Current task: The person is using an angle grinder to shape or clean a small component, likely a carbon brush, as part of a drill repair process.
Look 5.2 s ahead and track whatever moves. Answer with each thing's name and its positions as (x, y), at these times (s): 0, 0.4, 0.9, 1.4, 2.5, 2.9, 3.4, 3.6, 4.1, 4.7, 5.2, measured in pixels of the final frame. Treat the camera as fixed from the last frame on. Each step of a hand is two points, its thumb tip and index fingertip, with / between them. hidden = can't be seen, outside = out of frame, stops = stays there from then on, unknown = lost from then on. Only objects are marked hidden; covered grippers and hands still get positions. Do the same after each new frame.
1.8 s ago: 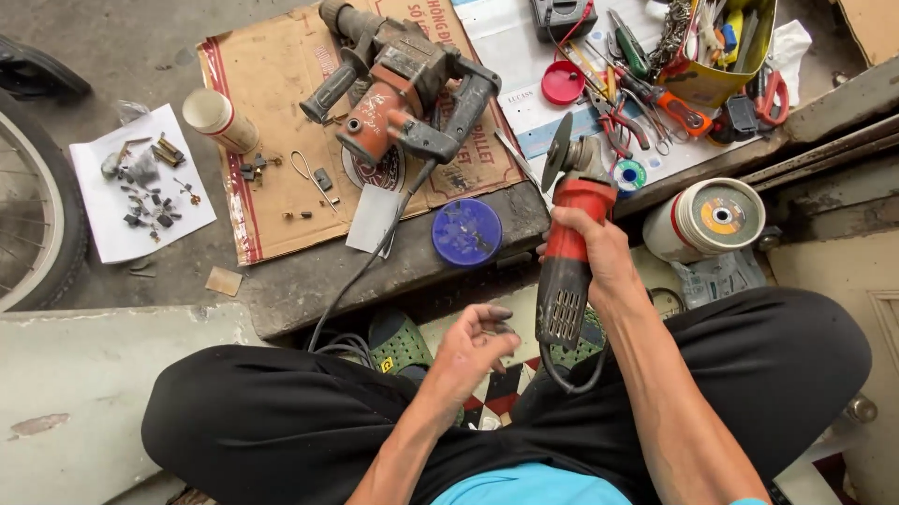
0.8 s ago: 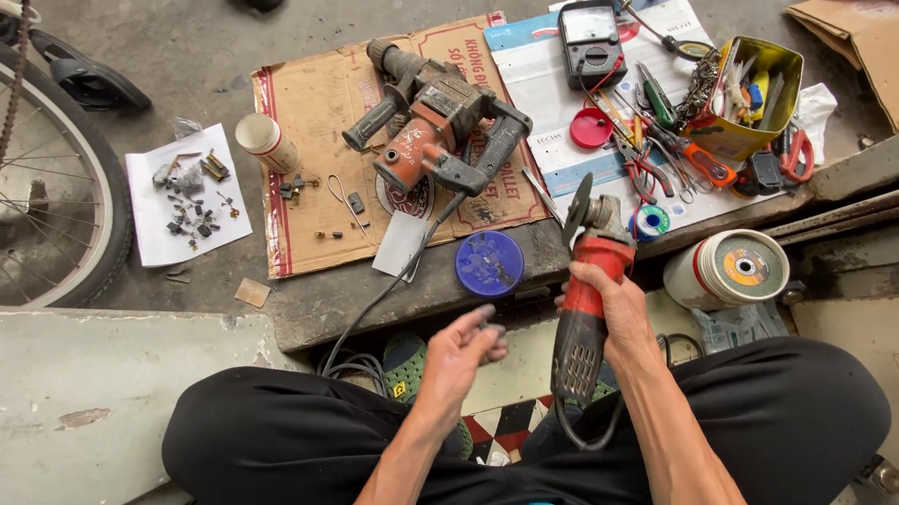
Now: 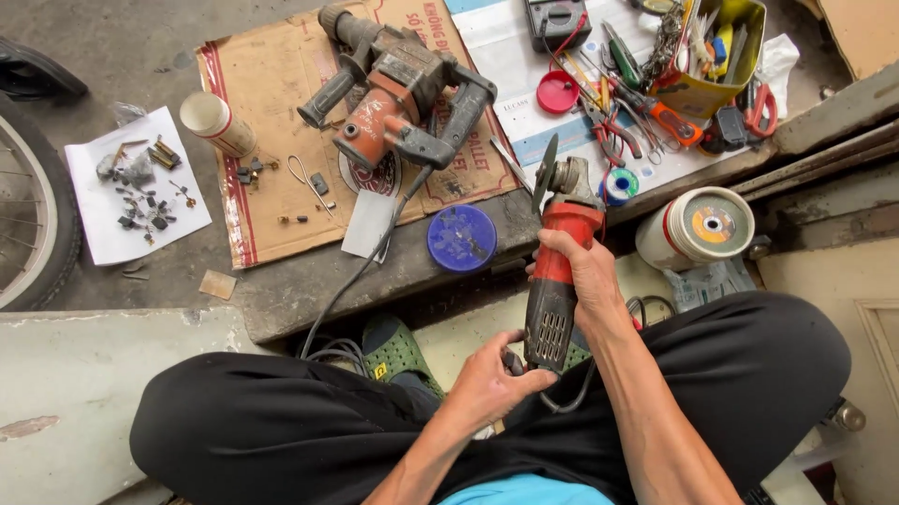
red and black angle grinder: (560, 260) (555, 240) (562, 181) (571, 160) stops
carbon brush with copper spring: (513, 363) (515, 340) hidden hidden hidden hidden (469, 316) (467, 316) (461, 296) (449, 304) (444, 311)
worn carbon brush with brass cap: (284, 220) (284, 220) (284, 220) (284, 220) (302, 213) (414, 250) (438, 347) (430, 344) (426, 314) (398, 317) (403, 313)
left hand: (551, 381)/(526, 334) (539, 350)/(533, 332) (577, 273)/(567, 279) (585, 256)/(567, 250) (315, 222)/(311, 214) (409, 247)/(417, 233) (453, 333)/(462, 320) (450, 331)/(459, 318) (431, 325)/(419, 273) (441, 333)/(437, 310) (435, 331)/(432, 312)
right hand: (550, 236)/(548, 235) (552, 220)/(547, 222) (568, 177)/(549, 182) (560, 188)/(584, 181) (515, 285)/(550, 243) (470, 248)/(458, 230) (483, 329)/(470, 308) (478, 331)/(467, 309) (471, 313)/(463, 289) (461, 321)/(455, 301) (460, 326)/(451, 309)

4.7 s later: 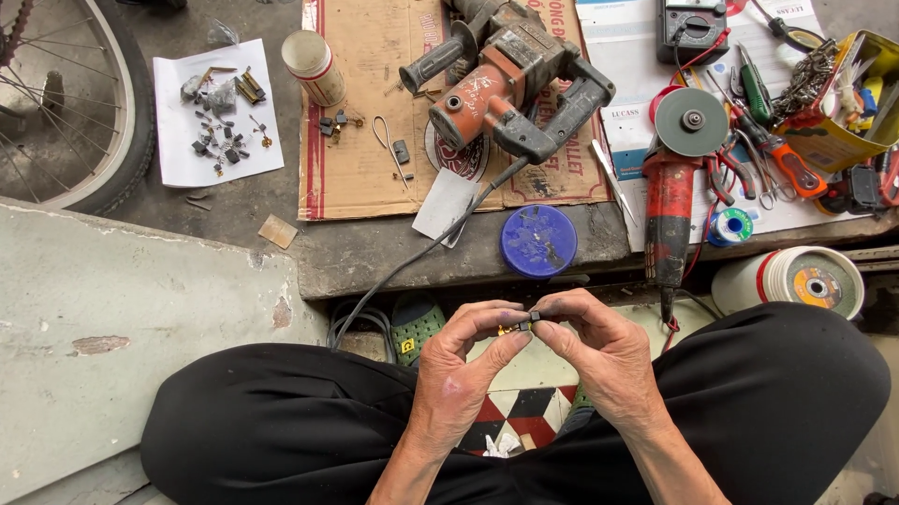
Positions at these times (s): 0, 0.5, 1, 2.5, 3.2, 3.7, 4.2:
carbon brush with copper spring: (534, 317) (525, 322) (526, 321) (505, 320) (503, 313) (457, 239) hidden
worn carbon brush with brass cap: (511, 328) (516, 324) (519, 326) hidden hidden (450, 247) (382, 200)
left hand: (524, 346)/(523, 321) (515, 342)/(515, 321) (519, 344)/(515, 321) (505, 336)/(487, 288) (502, 328)/(489, 282) (462, 249)/(441, 216) (393, 199)/(371, 172)
right hand: (541, 336)/(537, 314) (538, 341)/(531, 321) (530, 341)/(527, 321) (520, 348)/(514, 319) (539, 322)/(538, 296) (547, 324)/(545, 302) (597, 330)/(604, 311)

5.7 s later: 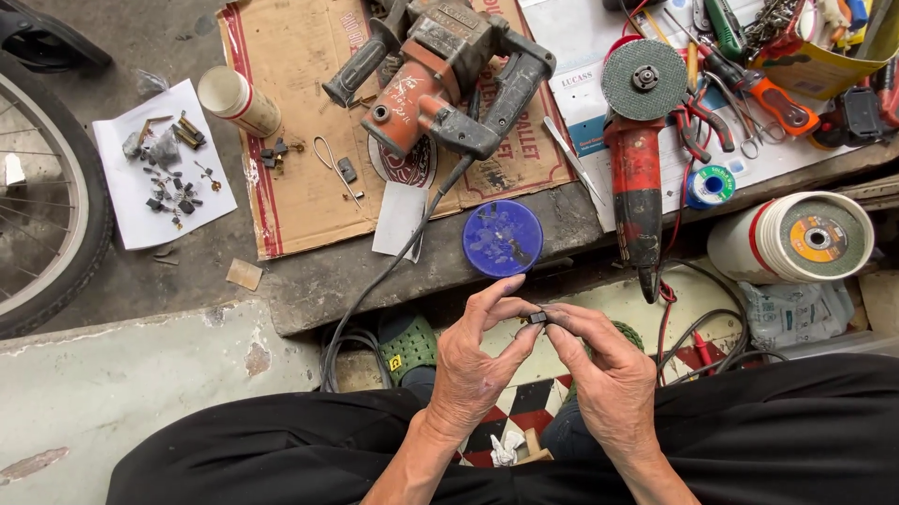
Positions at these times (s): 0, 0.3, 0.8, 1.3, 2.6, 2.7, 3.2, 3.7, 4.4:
red and black angle grinder: (636, 166) (636, 166) (632, 181) (635, 201) (846, 333) outside (706, 230) (637, 270) (629, 364)
carbon brush with copper spring: (538, 317) (533, 313) (326, 207) (380, 193) hidden hidden hidden hidden (512, 340)
left hand: (535, 335)/(517, 278) (533, 331)/(512, 276) (338, 212)/(334, 202) (374, 207)/(380, 187) outside/(656, 445) outside (592, 344)/(547, 399) (564, 361)/(582, 395) (512, 364)/(505, 302)
right hand: (553, 339)/(546, 317) (549, 337)/(543, 313) (633, 213)/(667, 196) (619, 197)/(627, 206) (865, 299)/(863, 204) outside (729, 182)/(685, 167) (633, 239)/(625, 218) (627, 328)/(613, 313)

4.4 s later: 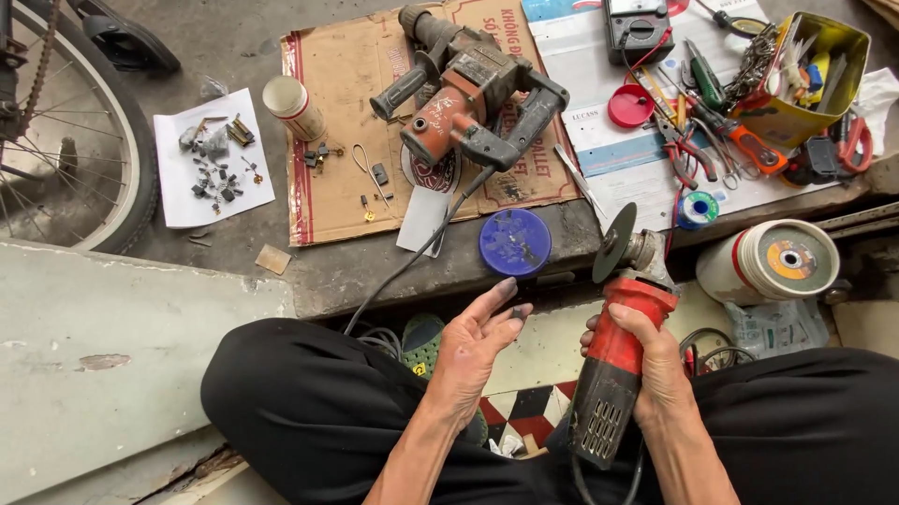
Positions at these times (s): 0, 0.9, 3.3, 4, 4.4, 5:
red and black angle grinder: (622, 344) (619, 355) (587, 350) (615, 360) (608, 347) (605, 344)
carbon brush with copper spring: (518, 313) (534, 296) (506, 95) (559, 304) (568, 306) (569, 309)
left hand: (518, 330)/(512, 283) (531, 308)/(528, 281) (513, 110)/(511, 88) (554, 315)/(559, 301) (562, 317)/(568, 303) (565, 317)/(565, 307)
right hand: (620, 311)/(608, 304) (622, 321)/(604, 310) (583, 344)/(570, 332) (624, 331)/(599, 309) (617, 315)/(592, 303) (614, 311)/(587, 307)

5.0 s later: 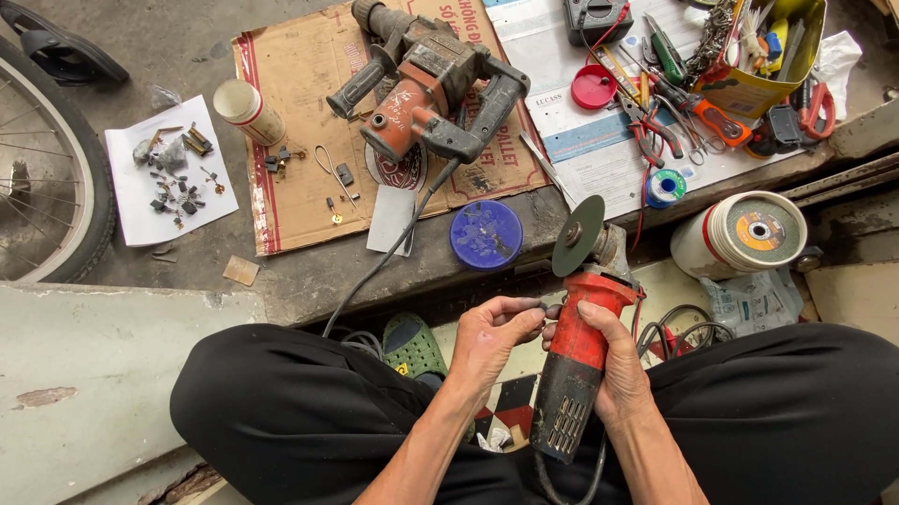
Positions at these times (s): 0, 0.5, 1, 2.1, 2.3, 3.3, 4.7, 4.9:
red and black angle grinder: (582, 341) (582, 346) (566, 354) (556, 349) (559, 349) (561, 350) (570, 347) (578, 349)
carbon brush with copper spring: (542, 309) (514, 295) (514, 253) (513, 247) (515, 249) (518, 248) (535, 238) (545, 238)
left hand: (538, 318)/(539, 307) (505, 293)/(511, 282) (508, 246)/(511, 234) (512, 241)/(513, 231) (511, 241)/(512, 232) (513, 240)/(515, 237) (536, 235)/(536, 229) (546, 233)/(548, 226)
right hand: (588, 308)/(563, 305) (581, 311)/(558, 309) (554, 326)/(544, 323) (542, 328)/(536, 323) (546, 329)/(540, 322) (547, 329)/(541, 322) (558, 329)/(549, 323) (567, 330)/(558, 323)

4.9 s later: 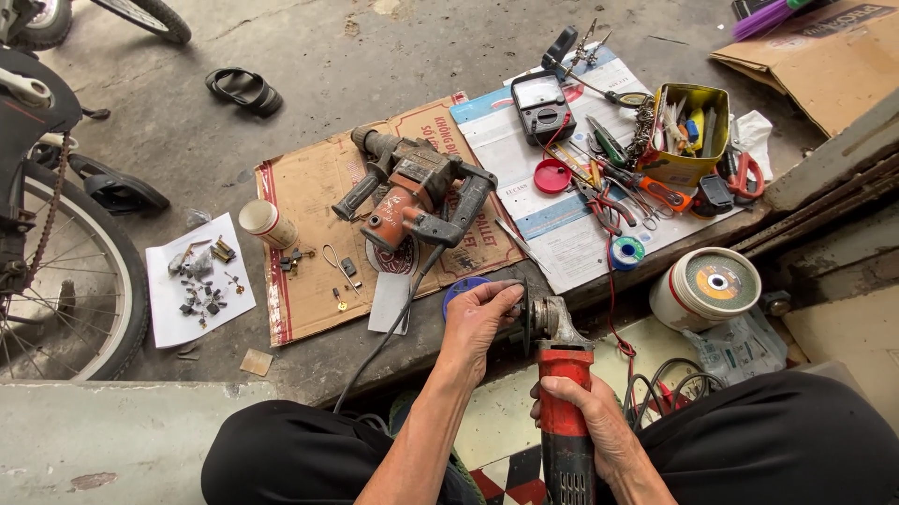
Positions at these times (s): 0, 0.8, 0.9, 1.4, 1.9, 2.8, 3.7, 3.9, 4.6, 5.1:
red and black angle grinder: (565, 400) (580, 394) (580, 392) (580, 389) (579, 390) (580, 389) (583, 395) (579, 400) (569, 403) (574, 405)
carbon brush with copper spring: (518, 299) (540, 283) (540, 281) (542, 275) (542, 275) (542, 276) (491, 321) (477, 331) (484, 320) (486, 328)
left hand: (518, 294)/(520, 288) (539, 281)/(540, 278) (539, 279)/(541, 277) (540, 273)/(541, 271) (542, 274)/(543, 270) (541, 274)/(543, 270) (483, 325)/(492, 318) (467, 336)/(474, 329) (476, 333)/(478, 315) (480, 338)/(478, 306)
right hand: (551, 382)/(545, 377) (567, 375)/(558, 366) (567, 372)/(560, 366) (568, 370)/(559, 363) (566, 369)/(558, 362) (566, 369)/(557, 362) (573, 369)/(559, 362) (570, 373)/(558, 369) (557, 378)/(548, 377) (562, 382)/(552, 382)

